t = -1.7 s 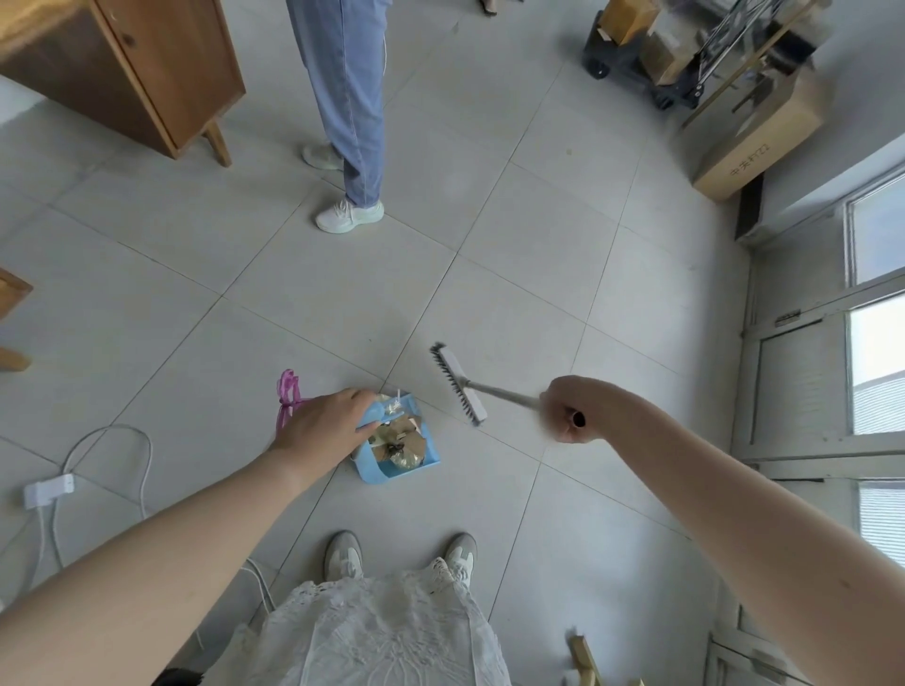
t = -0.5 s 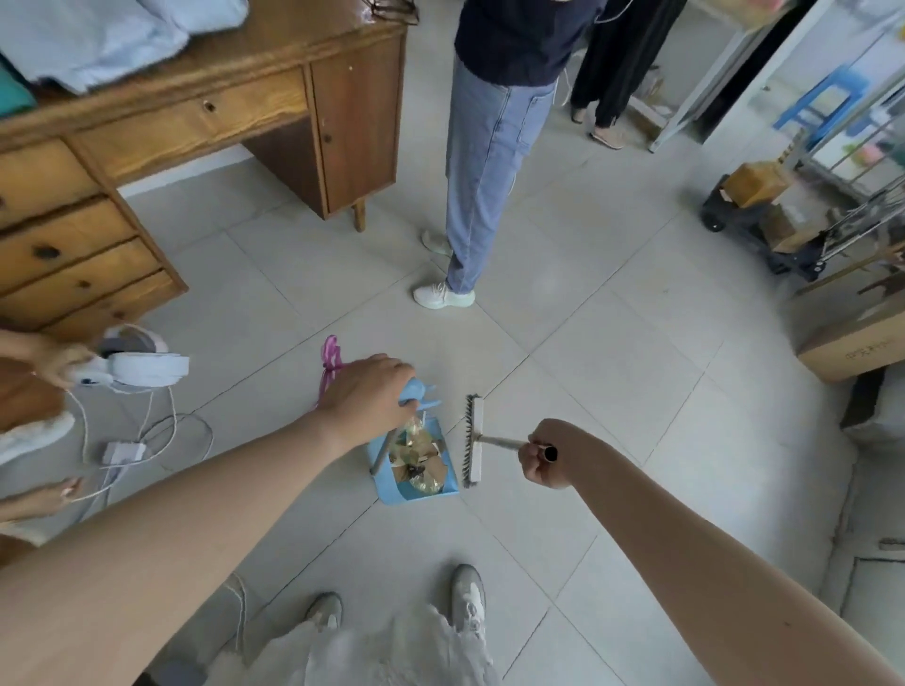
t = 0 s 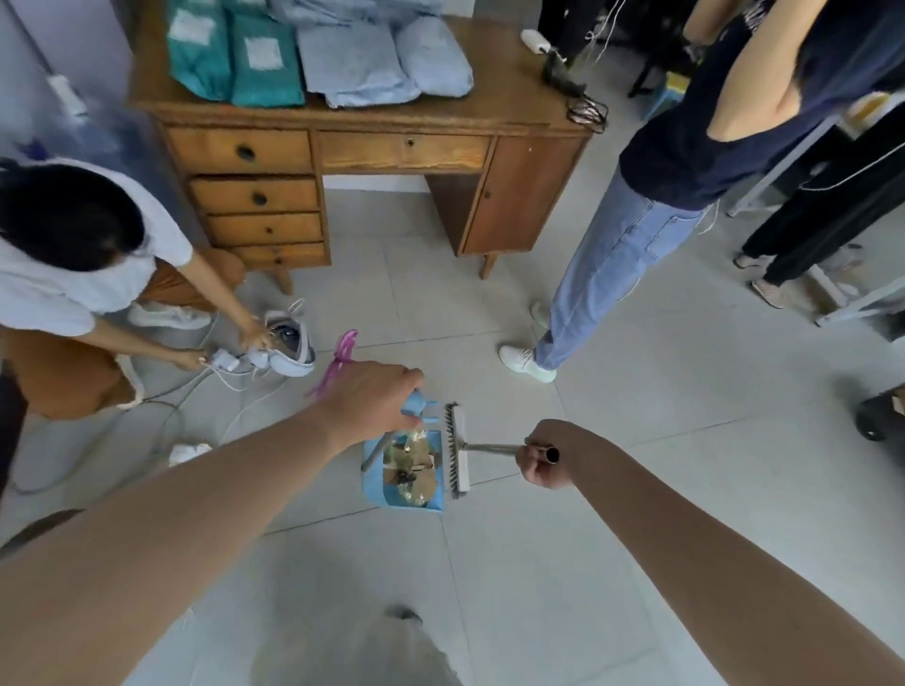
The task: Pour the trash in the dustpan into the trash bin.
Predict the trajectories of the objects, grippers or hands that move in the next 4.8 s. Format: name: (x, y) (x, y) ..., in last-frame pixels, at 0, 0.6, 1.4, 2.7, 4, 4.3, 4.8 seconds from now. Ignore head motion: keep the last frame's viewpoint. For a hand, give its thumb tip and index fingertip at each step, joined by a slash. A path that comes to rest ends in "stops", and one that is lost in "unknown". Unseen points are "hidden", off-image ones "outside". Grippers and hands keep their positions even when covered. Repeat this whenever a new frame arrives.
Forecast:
blue long-handled dustpan: (396, 464) (291, 654) outside outside outside outside outside
metal-handled broom: (488, 448) (409, 546) outside outside outside outside outside
pile of brown paper trash: (410, 470) outside hidden outside outside stops
left hand: (424, 421)/(408, 393) (277, 550)/(242, 513) unknown
right hand: (531, 452)/(526, 450) (445, 501)/(441, 506) outside outside outside outside outside

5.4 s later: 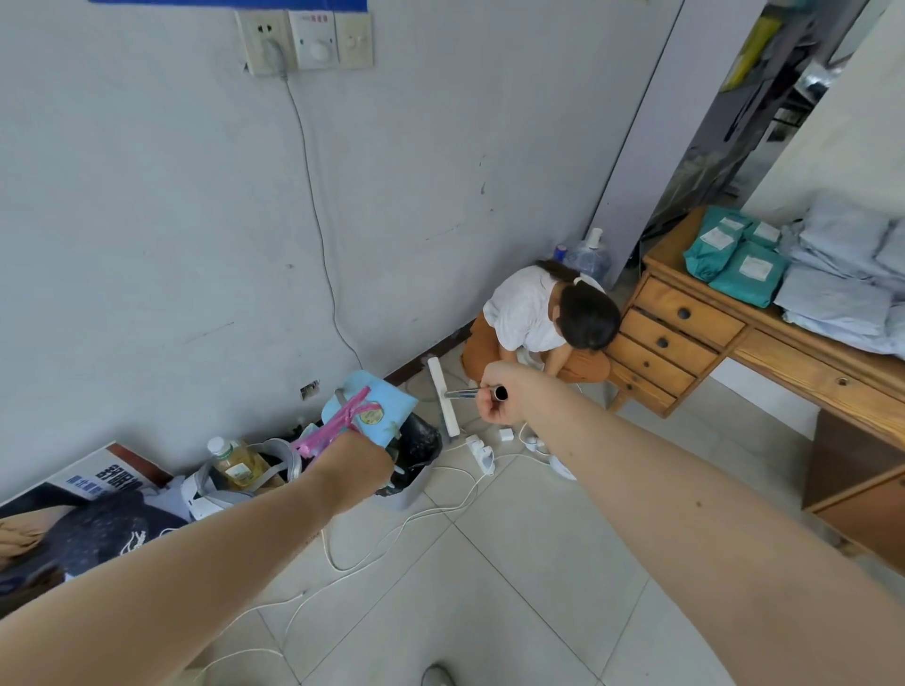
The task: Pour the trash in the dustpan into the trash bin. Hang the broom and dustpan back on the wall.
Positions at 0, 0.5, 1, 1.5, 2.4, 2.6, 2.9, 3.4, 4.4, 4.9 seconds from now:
blue long-handled dustpan: (368, 407) (373, 432) (365, 417) (363, 417) (368, 384) (338, 394) (324, 434) (402, 440) (410, 336) (474, 271)
metal-handled broom: (462, 393) (447, 418) (418, 396) (429, 426) (393, 398) (392, 365) (372, 298) (370, 289) (439, 271) (505, 229)
left hand: (348, 456)/(351, 471) (357, 494)/(358, 504) (361, 473)/(360, 485) (344, 473)/(343, 468) (356, 367)/(352, 354) (348, 321)/(347, 309) (345, 299)/(334, 291) (365, 247)/(349, 229) (436, 228)/(413, 176) (436, 94)/(385, 112)
right hand: (488, 390)/(480, 390) (477, 411)/(468, 408) (456, 393)/(448, 389) (453, 427)/(444, 426) (409, 369)/(411, 365) (403, 320)/(410, 324) (379, 146)/(366, 230) (316, 27)/(338, 95) (416, 267)/(412, 247) (473, 219)/(469, 212)

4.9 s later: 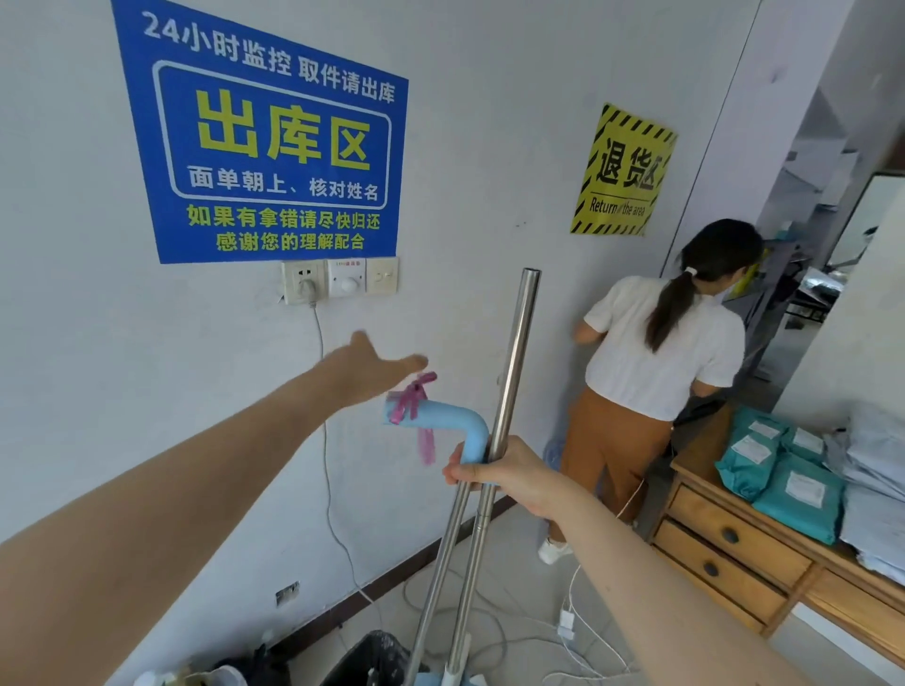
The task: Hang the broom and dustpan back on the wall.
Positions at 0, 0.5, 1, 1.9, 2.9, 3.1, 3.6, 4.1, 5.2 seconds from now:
blue long-handled dustpan: (450, 537) (486, 435) (523, 375) (545, 303) (540, 289) (538, 287) (537, 287) (537, 292) (536, 296)
metal-handled broom: (488, 488) (522, 409) (550, 355) (563, 293) (554, 279) (552, 275) (551, 275) (549, 280) (547, 283)
left hand: (420, 360)/(374, 366) (464, 308)/(474, 314) (496, 264)/(515, 259) (528, 220)/(537, 214) (526, 230)/(528, 226) (520, 224)/(526, 220) (510, 228)/(517, 221) (511, 227)/(513, 227) (509, 229)/(511, 227)
right hand: (452, 475)/(450, 464) (495, 399)/(492, 393) (545, 344)/(546, 338) (573, 229)/(554, 242) (523, 234)/(520, 232) (523, 229)/(522, 226) (524, 227)/(530, 226) (522, 233)/(527, 231) (527, 227)/(528, 227)

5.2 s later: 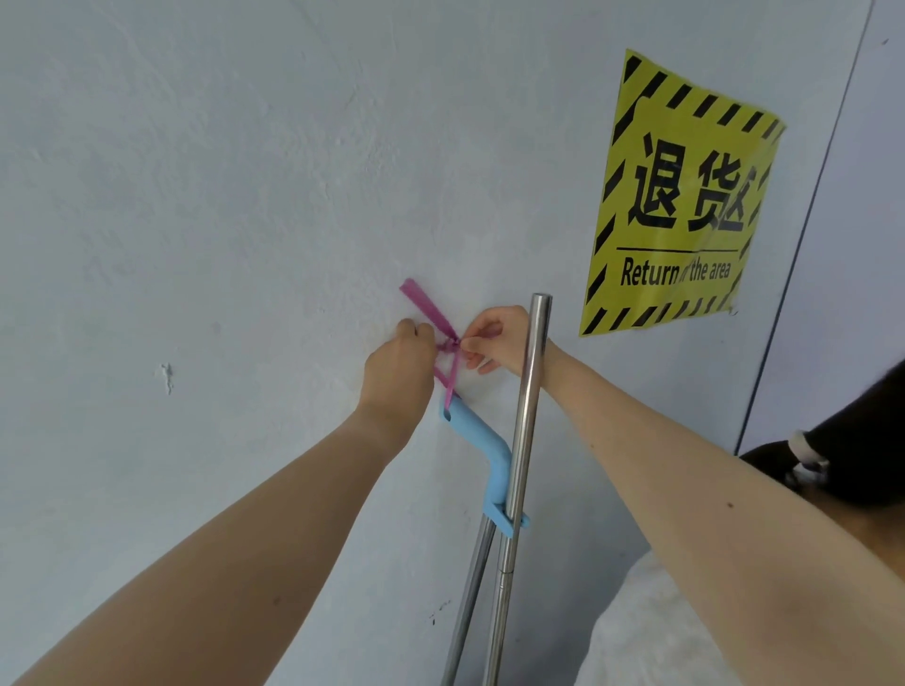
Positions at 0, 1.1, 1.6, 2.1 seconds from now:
left hand: (409, 356)/(416, 350) (423, 346)/(430, 348) (432, 351)/(434, 347) (438, 347)/(431, 361)
right hand: (464, 345)/(464, 344) (471, 321)/(479, 316) (474, 327)/(484, 327) (468, 348)/(475, 342)

